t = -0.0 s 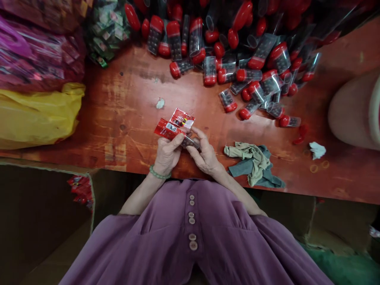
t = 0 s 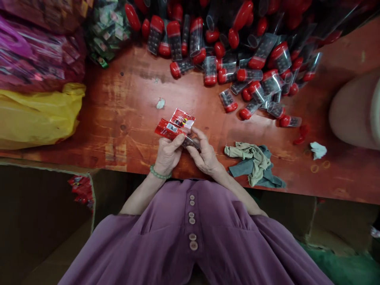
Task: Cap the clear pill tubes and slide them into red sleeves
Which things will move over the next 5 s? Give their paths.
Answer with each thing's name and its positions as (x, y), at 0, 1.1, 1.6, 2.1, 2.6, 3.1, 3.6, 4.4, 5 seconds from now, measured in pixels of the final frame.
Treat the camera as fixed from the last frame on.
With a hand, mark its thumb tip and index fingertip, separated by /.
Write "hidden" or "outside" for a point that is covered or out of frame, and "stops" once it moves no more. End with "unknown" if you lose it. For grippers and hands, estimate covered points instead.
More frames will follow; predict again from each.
red printed sleeve: (169, 131) (165, 125) (162, 133) (161, 129) (165, 127) (162, 129) (159, 135) (159, 149) (146, 159)
clear pill tube with red cap: (188, 141) (183, 136) (176, 141) (178, 138) (179, 136) (175, 136) (173, 141) (165, 152) (150, 160)
left hand: (186, 134)/(185, 132) (181, 134)/(181, 133) (187, 137)/(188, 139) (173, 133)/(175, 130) (179, 132)/(180, 131) (168, 131)/(176, 128) (167, 139)/(169, 136) (165, 151)/(171, 145) (151, 161)/(154, 156)
right hand: (188, 148)/(189, 128) (184, 144)/(182, 140) (182, 147)/(176, 143) (181, 143)/(178, 140) (183, 141)/(178, 139) (179, 141)/(176, 140) (176, 146)/(176, 145) (170, 159)/(176, 152) (165, 167)/(173, 157)

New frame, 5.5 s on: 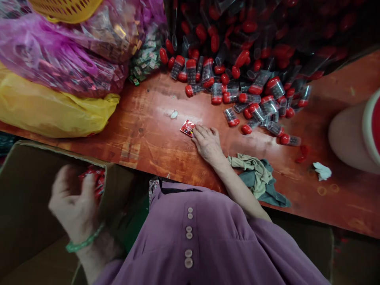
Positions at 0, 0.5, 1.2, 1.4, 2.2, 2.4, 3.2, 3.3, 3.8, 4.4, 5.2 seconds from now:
red printed sleeve: (189, 128) (189, 133) (193, 134) (194, 135) (193, 135) (193, 136) (190, 149) (189, 150) (188, 155) (185, 163) (185, 162)
clear pill tube with red cap: (232, 117) (232, 117) (231, 114) (228, 114) (225, 142) (223, 145) (204, 150) (203, 151) (199, 156) (200, 161) (200, 161)
left hand: (118, 175)/(116, 150) (204, 183)/(204, 183) (197, 140)/(193, 140) (197, 144)/(193, 140) (190, 137)/(192, 139) (191, 137)/(191, 139) (192, 152)/(191, 149) (191, 153)/(191, 150) (191, 157)/(190, 156) (190, 160)/(189, 160) (191, 163)/(192, 165)
right hand: (194, 138)/(191, 130) (198, 139)/(192, 136) (223, 119)/(227, 108) (223, 116)/(225, 108) (235, 140)/(223, 131) (232, 143)/(219, 134) (216, 152)/(204, 146) (217, 153)/(204, 147) (206, 159)/(196, 151) (202, 162)/(192, 156) (200, 162)/(190, 155)

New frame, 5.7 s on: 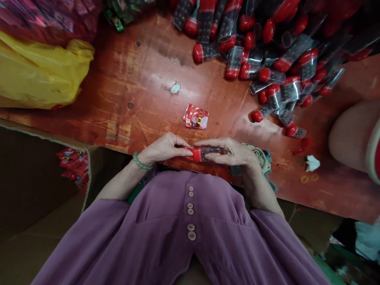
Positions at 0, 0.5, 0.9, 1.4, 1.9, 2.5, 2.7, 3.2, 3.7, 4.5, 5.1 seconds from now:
red printed sleeve: (186, 153) (185, 148) (186, 149) (186, 147) (181, 131) (176, 123) (176, 118) (182, 127) (187, 133) hidden hidden
clear pill tube with red cap: (205, 154) (202, 147) (202, 150) (202, 151) (199, 143) (195, 137) (194, 135) (193, 138) (191, 136) hidden hidden
flat red printed sleeves: (186, 114) (186, 114) (186, 114) (186, 114) hidden hidden hidden hidden hidden (192, 114) (198, 109)
left hand: (192, 154)/(193, 154) (197, 151)/(195, 156) (199, 156)/(193, 157) (187, 145)/(192, 140) (193, 141)/(192, 141) (190, 130)/(186, 130) (190, 128)/(186, 128) (186, 131)/(187, 129) (194, 139)/(193, 138) unknown
right hand: (205, 156)/(191, 146) (200, 148)/(190, 142) (200, 150)/(191, 143) (199, 153)/(191, 144) (194, 146)/(191, 135) (192, 142)/(193, 136) (192, 141)/(192, 136) (192, 145)/(194, 138) (193, 149)/(199, 145) (197, 134)/(198, 122) (203, 128)/(197, 125)

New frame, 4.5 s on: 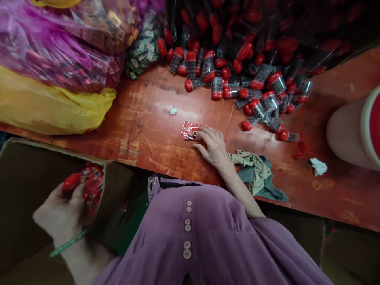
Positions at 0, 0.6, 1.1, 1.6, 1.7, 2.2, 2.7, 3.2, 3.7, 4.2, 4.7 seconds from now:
red printed sleeve: (192, 131) (193, 128) (194, 130) (193, 130) (194, 130) (195, 145) (190, 152) stops
clear pill tube with red cap: (251, 122) (251, 122) (248, 123) (224, 127) (223, 130) (213, 144) (206, 153) stops
right hand: (193, 144)/(194, 134) (199, 139)/(195, 137) (251, 123)/(248, 117) (226, 126)/(223, 126) (226, 127)/(220, 126) (215, 149)/(210, 137) (208, 155)/(201, 150) (203, 156)/(196, 151) (202, 157)/(194, 149) (204, 156)/(197, 148) (201, 158)/(192, 149)

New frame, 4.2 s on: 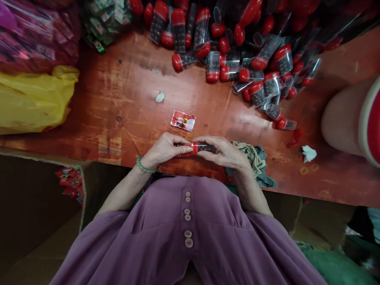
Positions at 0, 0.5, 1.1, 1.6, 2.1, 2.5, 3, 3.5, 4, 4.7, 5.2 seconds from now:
red printed sleeve: (185, 150) (184, 149) (180, 129) (179, 124) (178, 121) (169, 120) (173, 117) (174, 113) (168, 120) (170, 117) (170, 108)
clear pill tube with red cap: (202, 148) (198, 149) (198, 136) (195, 135) (192, 135) (187, 132) (190, 133) (191, 131) (189, 134) (186, 132) (187, 126)
left hand: (195, 149)/(194, 148) (195, 151)/(193, 153) (191, 139)/(189, 140) (184, 131)/(185, 136) (185, 129)/(183, 133) (181, 127)/(180, 125) (184, 127)/(184, 123) (187, 124)/(188, 118) (183, 126)/(185, 124) (180, 125)/(181, 123) (184, 117)/(185, 117)
right hand: (198, 153)/(190, 143) (195, 155)/(185, 144) (192, 137)/(190, 128) (190, 134)/(188, 125) (186, 137)/(188, 123) (184, 140)/(183, 125) (187, 139)/(183, 128) (185, 137)/(181, 127) (181, 141)/(178, 132) (179, 139)/(175, 135) (180, 135)/(175, 132)

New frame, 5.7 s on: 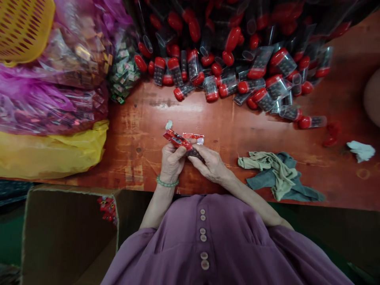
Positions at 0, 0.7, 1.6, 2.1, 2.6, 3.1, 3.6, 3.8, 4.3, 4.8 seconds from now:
red printed sleeve: (176, 140) (183, 141) (184, 143) (181, 144) (180, 144) (178, 144) (180, 143) (184, 143) (182, 140) (183, 150)
left hand: (186, 146)/(190, 142) (196, 144)/(198, 141) (192, 146)/(191, 142) (181, 140)/(182, 141) (185, 142)/(184, 142) (188, 145)/(189, 144) (193, 148)/(190, 145) (196, 151)/(194, 148) (187, 146)/(190, 143) (189, 154)/(194, 155)
right hand: (191, 158)/(186, 152) (194, 156)/(190, 147) (195, 159)/(189, 140) (194, 157)/(187, 143) (194, 157)/(188, 142) (193, 157)/(189, 141) (192, 160)/(190, 143) (193, 160)/(190, 142) (194, 159)/(191, 143) (193, 163)/(192, 151)

